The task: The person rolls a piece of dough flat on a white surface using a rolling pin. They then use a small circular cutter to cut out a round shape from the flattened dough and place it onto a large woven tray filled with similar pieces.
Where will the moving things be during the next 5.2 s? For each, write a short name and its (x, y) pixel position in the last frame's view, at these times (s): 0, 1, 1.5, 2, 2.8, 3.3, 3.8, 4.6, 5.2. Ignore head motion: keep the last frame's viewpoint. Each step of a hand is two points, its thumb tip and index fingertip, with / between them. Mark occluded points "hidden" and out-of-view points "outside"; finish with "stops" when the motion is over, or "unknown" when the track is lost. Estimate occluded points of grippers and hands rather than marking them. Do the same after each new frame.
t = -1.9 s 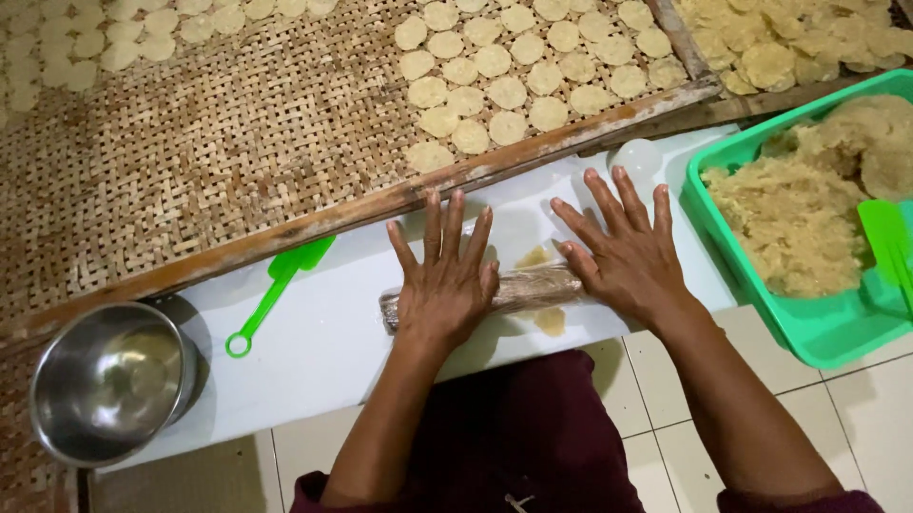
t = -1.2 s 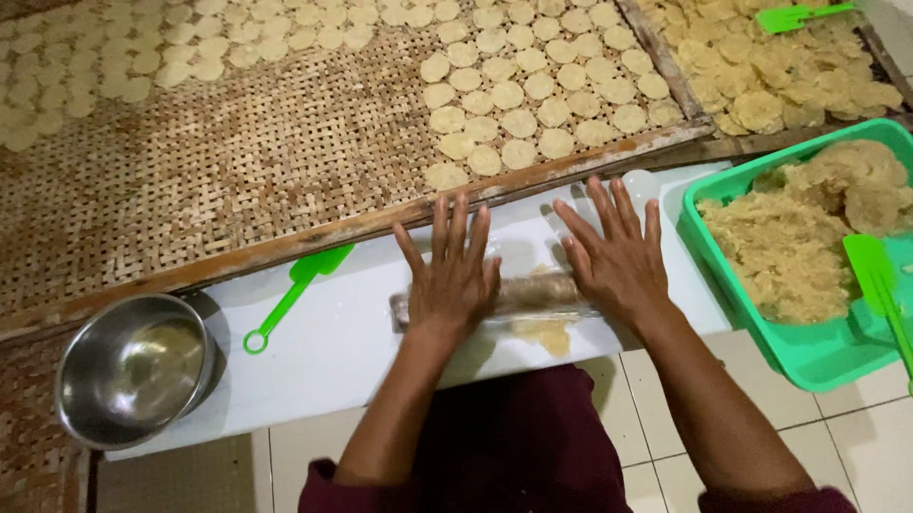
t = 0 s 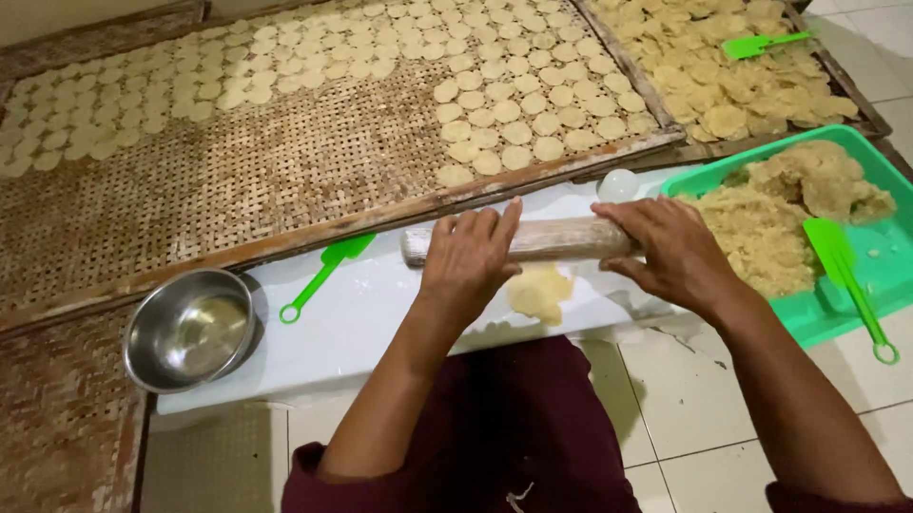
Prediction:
plastic-wrapped wooden rolling pin: (522, 241) (526, 236) (523, 271) (511, 247) (514, 263) (519, 275) (502, 276) (434, 259) (486, 264)
flattened sheet of dough: (539, 291) (539, 291) (539, 291) (539, 291) (539, 291) (539, 291) (539, 291) (540, 263) (545, 260)
left hand: (512, 278)/(517, 206) (510, 200)/(509, 159) (518, 263)/(500, 219) (493, 271)/(501, 221) (512, 288)/(505, 249) (521, 268)/(496, 228) (501, 307)/(488, 255) (439, 293)/(410, 254) (481, 291)/(463, 245)
right hand: (602, 272)/(599, 211) (570, 192)/(567, 157) (573, 250)/(575, 206) (591, 260)/(571, 210) (589, 268)/(585, 234) (556, 238)/(553, 210) (589, 298)/(590, 237) (556, 267)/(561, 261) (573, 275)/(577, 183)

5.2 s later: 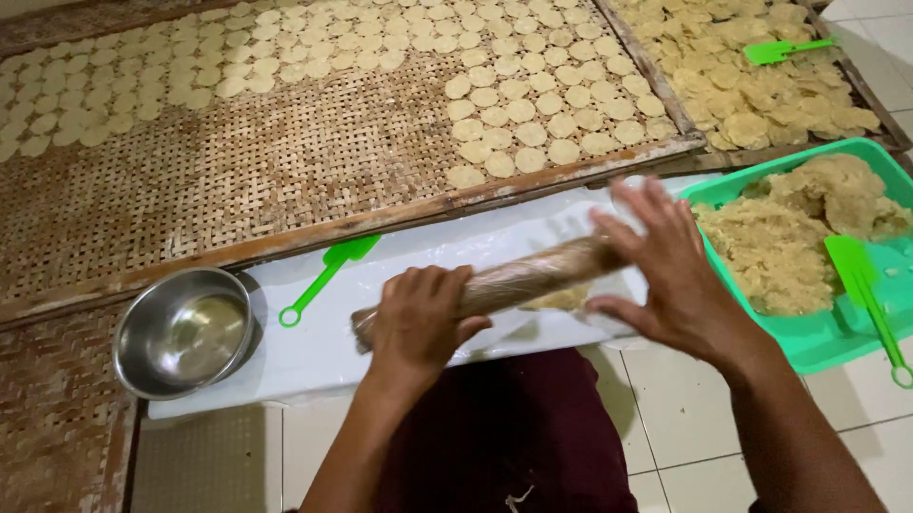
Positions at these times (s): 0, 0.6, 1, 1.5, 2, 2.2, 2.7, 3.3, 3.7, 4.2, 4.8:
plastic-wrapped wooden rolling pin: (492, 289) (520, 288) (521, 266) (530, 321) (525, 275) (529, 304) (526, 238) (528, 271) (531, 297) (530, 283) (529, 316)
left hand: (487, 318)/(468, 269) (529, 292)/(510, 244) (519, 241)/(505, 199) (509, 337)/(516, 296) (498, 301)/(508, 251) (519, 332)/(519, 276) (505, 190)/(501, 150) (511, 252)/(498, 216) (518, 292)/(499, 248) (507, 242)/(503, 197) (526, 344)/(509, 294)
right hand: (587, 309)/(595, 213) (576, 276)/(570, 236) (575, 233)/(569, 198) (591, 330)/(595, 274) (620, 295)/(612, 246) (604, 326)/(606, 280) (577, 187)/(571, 156) (594, 236)/(582, 205) (608, 268)/(606, 230) (590, 238)/(577, 208) (603, 313)/(604, 267)

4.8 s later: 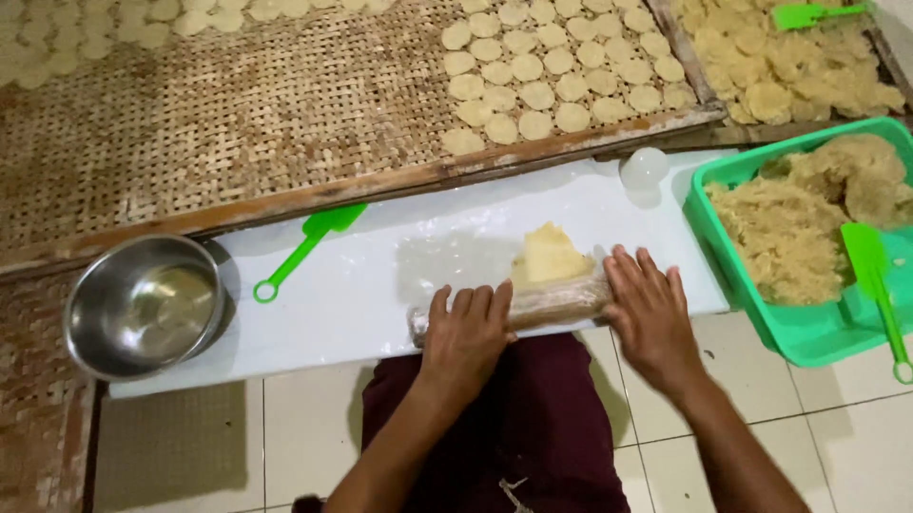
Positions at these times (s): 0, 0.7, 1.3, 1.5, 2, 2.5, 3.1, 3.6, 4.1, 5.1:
plastic-wrapped wooden rolling pin: (525, 306) (388, 278) stops
small translucent round cutter: (643, 170) (638, 173) (575, 238) (533, 274) (528, 276) (526, 275) (523, 278) (635, 234) stops
left hand: (520, 334)/(506, 282) (384, 312)/(356, 267) (415, 237)/(393, 227) (412, 237)/(394, 230) stops
right hand: (603, 307)/(608, 258) (637, 201)/(627, 163) (582, 260)/(561, 224) (545, 298)/(511, 264) (531, 299)/(507, 272) (530, 299)/(503, 268) (526, 305)/(505, 271) (638, 258)/(622, 212) (534, 287)/(530, 276) (543, 279)/(534, 260)

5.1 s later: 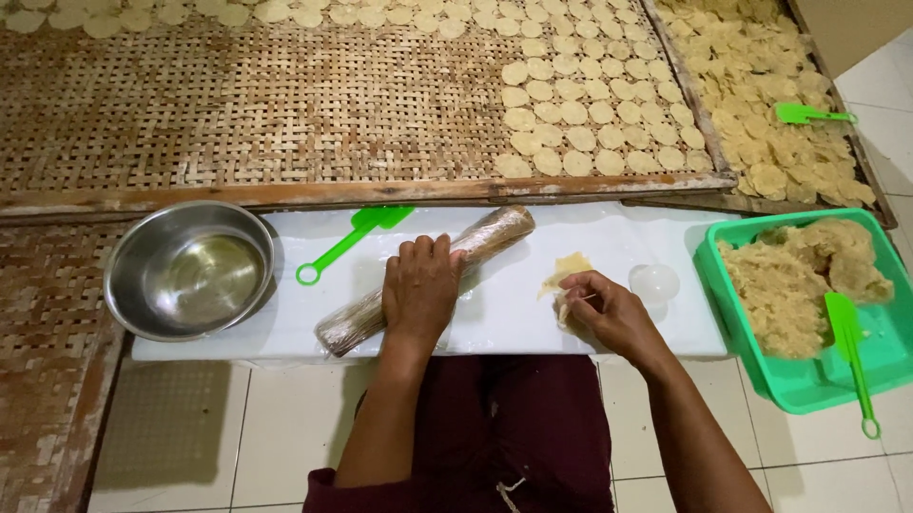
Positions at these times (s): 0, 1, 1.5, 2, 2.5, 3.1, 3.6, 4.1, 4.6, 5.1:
round cut dough piece: (562, 308) (558, 309) (556, 310) (556, 310) (556, 310) (556, 310) (556, 294) (583, 293) (569, 297) (562, 256)
right hand: (574, 308)/(565, 289) (554, 324)/(525, 310) (598, 381)/(566, 348) (618, 356)/(606, 345) (616, 349)/(595, 336) (573, 326)/(578, 305) (565, 318)/(555, 287) (607, 280)/(589, 270) (578, 293)/(559, 285) (585, 245)/(565, 230)

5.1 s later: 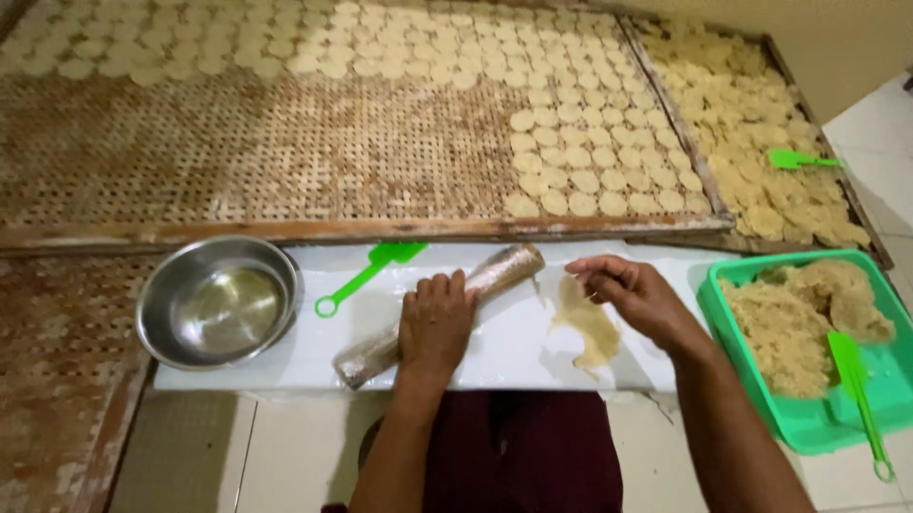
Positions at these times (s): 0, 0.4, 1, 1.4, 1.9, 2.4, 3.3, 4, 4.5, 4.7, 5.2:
plastic-wrapped wooden rolling pin: (439, 315) (440, 312) (445, 299) (453, 303) (458, 302) (458, 296) (461, 297) (450, 285) (442, 315) (444, 322) (439, 329)
small translucent round cutter: (658, 322) (658, 322) (658, 322) (658, 322) (658, 322) (658, 322) (658, 322) (658, 322) (658, 322) (658, 322) (677, 340)
round cut dough piece: (571, 292) (554, 139) (511, 67) (513, 79) (513, 87) (520, 89) (521, 89) (515, 106) stops
left hand: (478, 293)/(457, 277) (475, 291)/(454, 271) (474, 292)/(457, 266) (481, 297)/(461, 273) (483, 292)/(464, 274) (481, 286)/(465, 273) (487, 288)/(467, 273) (467, 282)/(456, 253) (479, 300)/(462, 275) (488, 315)/(464, 285) (478, 334)/(460, 290)
right hand: (594, 282)/(574, 268) (576, 126)/(563, 112) (520, 50)/(513, 40) (523, 56)/(510, 55) (518, 59)/(511, 64) (532, 67)/(521, 69) (529, 73)/(519, 64) (605, 93)/(573, 66) (692, 345)/(686, 308) (669, 351)/(655, 314) (675, 353)/(663, 320)

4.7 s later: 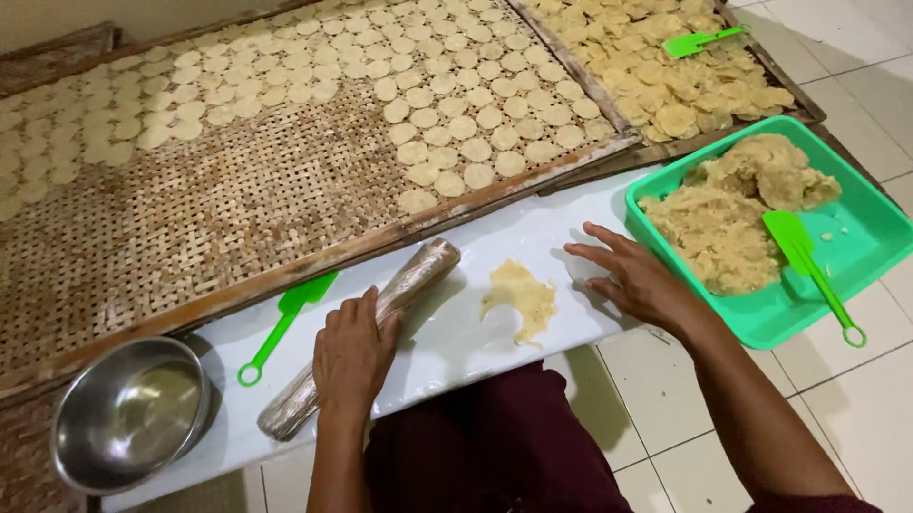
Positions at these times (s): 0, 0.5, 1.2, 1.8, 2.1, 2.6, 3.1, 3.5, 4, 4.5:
plastic-wrapped wooden rolling pin: (361, 339) (361, 346) (476, 318) (485, 318) (498, 335) (484, 284) (375, 339) stops
small translucent round cutter: (589, 265) (606, 266) hidden hidden (619, 261) (586, 274) (552, 286) (524, 303) stops
left hand: (400, 317)/(373, 293) (403, 336)/(371, 299) (516, 333)/(506, 288) (523, 300)/(497, 262) (546, 347)/(524, 296) (496, 309)/(484, 265) (408, 345)/(375, 312) stops
right hand: (593, 283)/(568, 251) (611, 279)/(589, 251) (532, 272)/(526, 252) (535, 271)/(533, 239) (559, 319)/(561, 271) (584, 240)/(578, 208) (560, 303)/(535, 276) (540, 316)/(513, 290) stops

